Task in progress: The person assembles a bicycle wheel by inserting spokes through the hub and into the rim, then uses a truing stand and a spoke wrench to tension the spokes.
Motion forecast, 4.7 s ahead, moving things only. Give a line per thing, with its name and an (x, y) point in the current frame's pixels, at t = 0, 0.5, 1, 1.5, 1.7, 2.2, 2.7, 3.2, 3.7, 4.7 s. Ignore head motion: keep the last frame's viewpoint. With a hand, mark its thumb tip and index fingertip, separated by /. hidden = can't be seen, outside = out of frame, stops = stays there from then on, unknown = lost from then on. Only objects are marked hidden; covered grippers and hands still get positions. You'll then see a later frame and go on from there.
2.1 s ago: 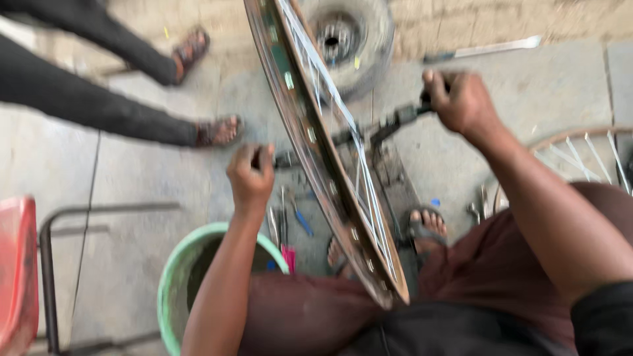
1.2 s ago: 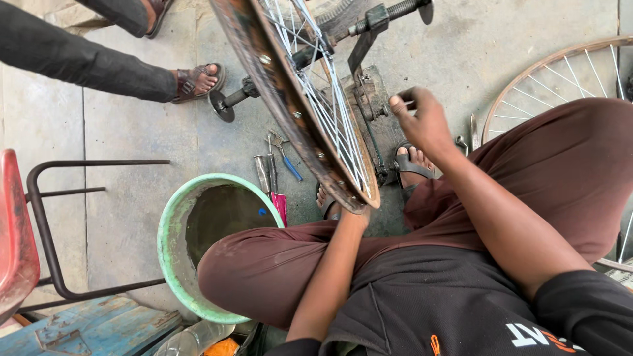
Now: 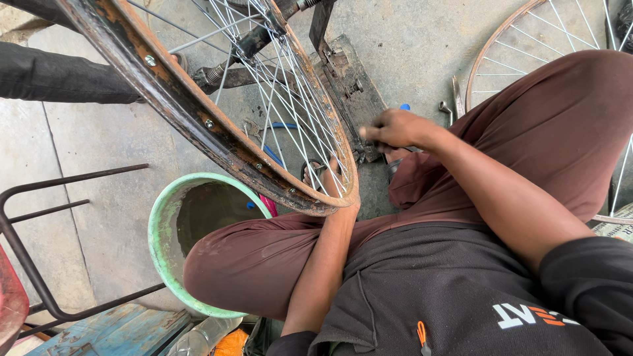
left hand: (330, 151)/(334, 150) (331, 152)/(336, 154) (332, 152)/(339, 157) (336, 152)/(343, 160) (337, 152)/(345, 162) (341, 157)/(348, 171) (344, 158)/(355, 171) (343, 157)/(356, 166) (343, 160)/(356, 166) (350, 153)/(360, 157)
right hand: (364, 132)/(380, 141) (365, 143)/(364, 129) (368, 139)/(376, 128) (367, 97)/(372, 88) (360, 86)/(356, 75) (360, 81)/(366, 78) (370, 84)/(379, 95) (365, 80)/(376, 87) (372, 104)/(362, 92) (339, 55)/(340, 45)

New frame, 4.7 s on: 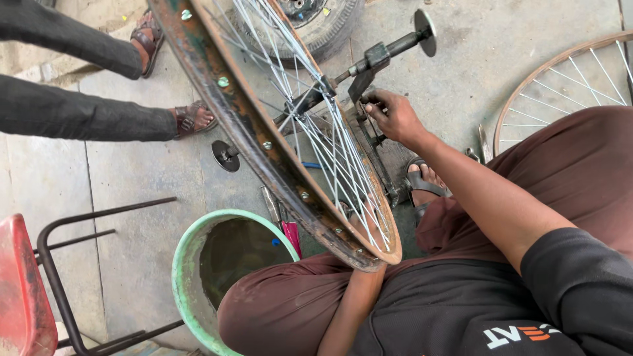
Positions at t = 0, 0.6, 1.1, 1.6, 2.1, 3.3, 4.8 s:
rusty bicycle wheel with silver spokes and black hub: (302, 107) (302, 107) (302, 107) (304, 124) (304, 134) (293, 109) (315, 123)
left hand: (373, 197)/(382, 200) (373, 197)/(380, 198) (365, 209)/(366, 205) (381, 238)/(371, 220) (369, 264)/(367, 254) (329, 169)/(335, 151) (335, 235)/(327, 239)
right hand: (366, 106)/(366, 98) (365, 103)/(367, 98) (397, 129)/(404, 119) (408, 149)/(416, 136) (411, 151)/(422, 135) (412, 162)/(418, 145) (410, 169)/(417, 149)

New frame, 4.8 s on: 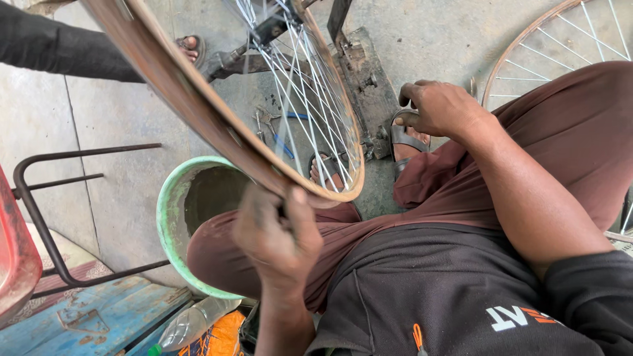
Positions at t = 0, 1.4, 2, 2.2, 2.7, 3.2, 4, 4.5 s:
rusty bicycle wheel with silver spokes and black hub: (265, 54) (266, 45) (267, 37) (261, 41) (267, 43) (266, 43) (265, 42) (273, 38)
left hand: (295, 185)/(289, 190) (301, 187)/(294, 176) (340, 109)/(336, 104) (339, 124)/(342, 129) (266, 160)/(274, 169) (271, 142)/(285, 142) (322, 121)/(341, 117) (303, 147)/(335, 152)
right hand: (397, 124)/(407, 103) (401, 125)/(407, 104) (415, 132)/(417, 113) (414, 127)/(417, 109) (407, 137)/(413, 112) (407, 140)/(413, 115) (405, 135)/(412, 116) (409, 133)/(417, 111)

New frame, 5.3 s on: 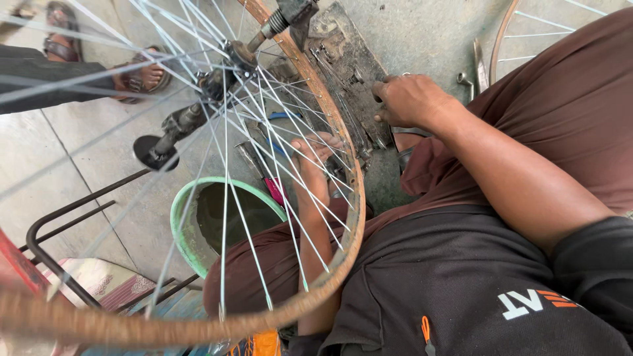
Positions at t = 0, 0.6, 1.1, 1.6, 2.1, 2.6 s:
rusty bicycle wheel with silver spokes and black hub: (220, 84) (220, 70) (222, 68) (215, 65) stops
left hand: (293, 140)/(326, 138) (211, 228)/(243, 198) (217, 165)/(239, 154) (233, 158)/(245, 145) (242, 151)/(246, 135) (282, 141)/(280, 106)

